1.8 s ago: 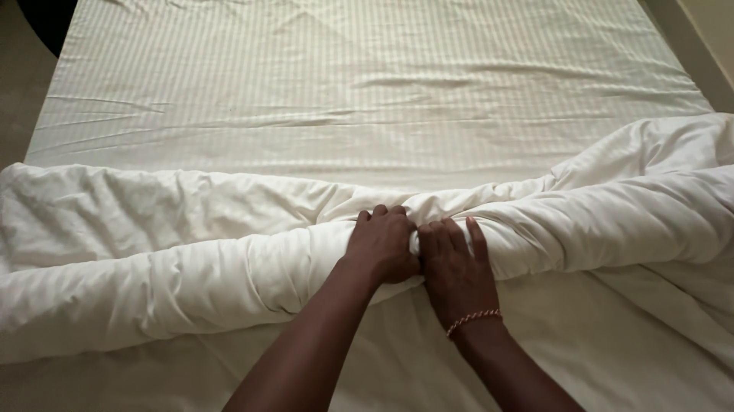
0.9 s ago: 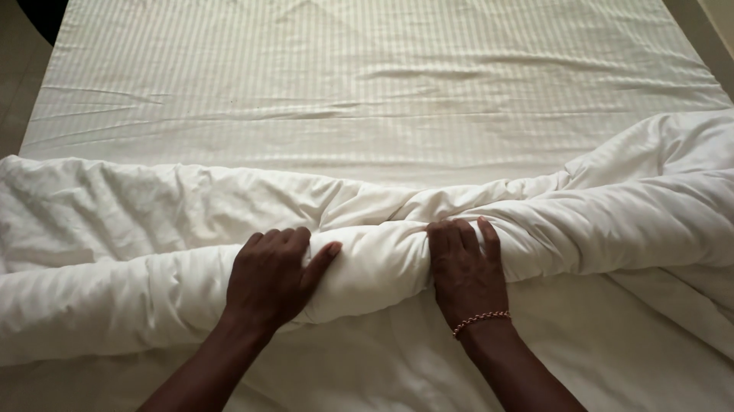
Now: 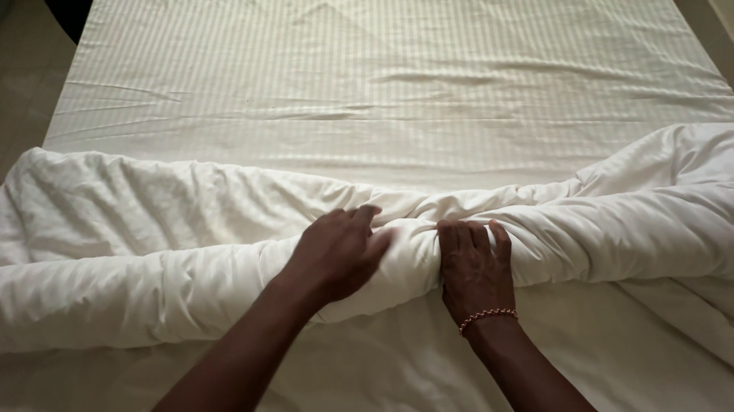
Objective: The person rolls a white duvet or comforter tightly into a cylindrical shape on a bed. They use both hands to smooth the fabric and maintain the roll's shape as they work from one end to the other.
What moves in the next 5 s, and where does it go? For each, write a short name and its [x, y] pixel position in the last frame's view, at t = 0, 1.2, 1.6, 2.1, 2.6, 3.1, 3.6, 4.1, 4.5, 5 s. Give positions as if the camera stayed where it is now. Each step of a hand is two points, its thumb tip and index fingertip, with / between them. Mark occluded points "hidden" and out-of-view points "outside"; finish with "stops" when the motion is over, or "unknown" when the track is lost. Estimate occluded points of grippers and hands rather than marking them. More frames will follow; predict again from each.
white duvet: [396, 246] [402, 245] [401, 246] [398, 241] [392, 243] [388, 247] [380, 246] [380, 243] [362, 245] [346, 242]
left hand: [383, 238]/[387, 222] [402, 231]/[389, 227] [403, 286]/[388, 244] [401, 264]/[401, 233] [406, 263]/[401, 235] [391, 280]/[372, 219] [388, 271]/[358, 235] [390, 257]/[359, 232] [376, 241]/[358, 237] [331, 244]/[305, 221]
right hand: [452, 258]/[444, 225] [453, 253]/[441, 221] [452, 251]/[442, 217] [411, 291]/[402, 221] [409, 272]/[408, 223] [407, 261]/[418, 232] [414, 262]/[423, 230] [419, 267]/[425, 229] [373, 271]/[355, 209] [371, 253]/[368, 221]

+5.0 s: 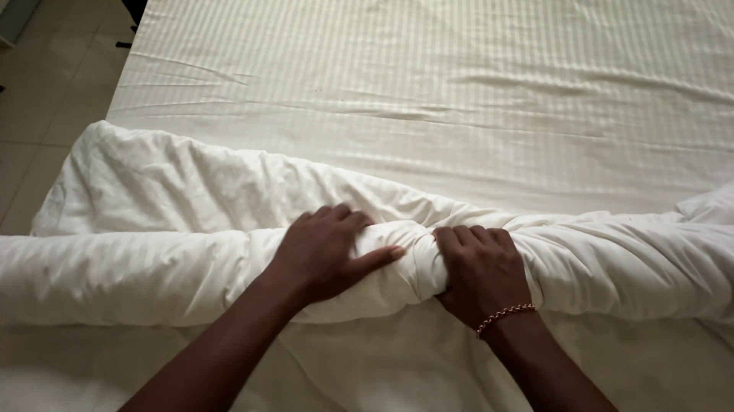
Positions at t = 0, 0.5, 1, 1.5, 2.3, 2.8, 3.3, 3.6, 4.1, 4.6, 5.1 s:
white duvet: [413, 257] [399, 265] [398, 264] [394, 259] [388, 263] [382, 253] [378, 254] [368, 252] stops
left hand: [401, 260]/[368, 229] [379, 230]/[356, 246] [375, 229]/[366, 236] [379, 231]/[363, 226] [390, 302]/[370, 248] [390, 278]/[384, 248] [386, 282]/[376, 224] [319, 310]/[280, 233] [298, 283]/[286, 240] [287, 276]/[291, 244] [294, 276]/[295, 248]
right hand: [437, 270]/[439, 236] [435, 282]/[434, 238] [428, 282]/[430, 240] [429, 282]/[428, 236] [422, 284]/[434, 240] [394, 298]/[385, 218] [398, 266]/[395, 236] [400, 262]/[395, 231] [396, 268]/[395, 230] [404, 267]/[398, 224] [407, 260]/[400, 222]

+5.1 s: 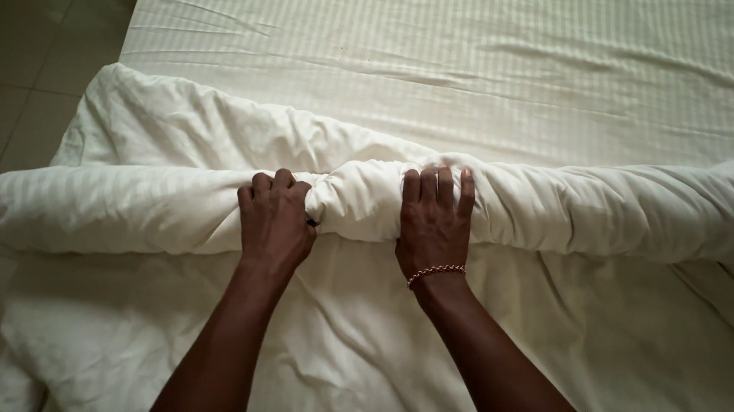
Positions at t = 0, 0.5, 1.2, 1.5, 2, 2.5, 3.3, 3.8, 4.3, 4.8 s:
white duvet: [378, 200] [376, 201] [376, 201] [370, 199] [359, 192] [358, 192] [365, 201] [367, 201] [362, 202] [361, 191]
left hand: [303, 226]/[305, 198] [305, 225]/[310, 199] [308, 233]/[315, 194] [308, 236]/[314, 196] [305, 229]/[314, 189] [311, 213]/[331, 185] [336, 226]/[339, 190] [328, 219]/[344, 191] [308, 201]/[284, 173] [314, 166]/[282, 175]
right hand: [418, 213]/[414, 174] [414, 220]/[410, 168] [413, 217]/[412, 183] [411, 216]/[404, 182] [393, 211]/[382, 162] [365, 205]/[366, 167] [360, 227]/[361, 203] [354, 199]/[358, 176] [365, 212]/[359, 195] [348, 201]/[342, 154]

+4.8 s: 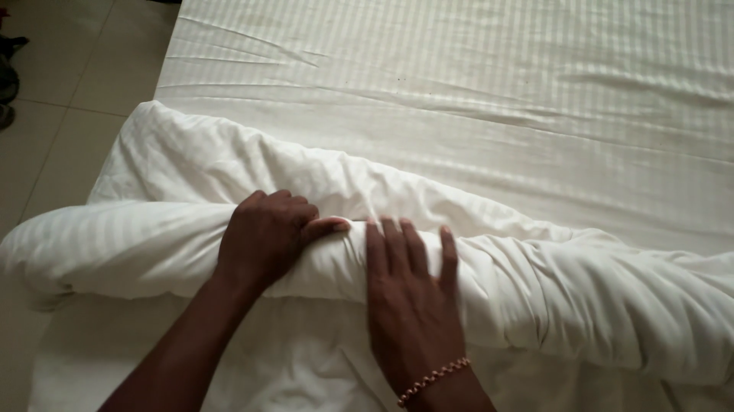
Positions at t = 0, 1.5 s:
white duvet: [401, 265] [384, 257]
left hand: [340, 224]/[300, 233] [276, 196]/[266, 211]
right hand: [386, 285]/[379, 224] [343, 271]/[346, 206]

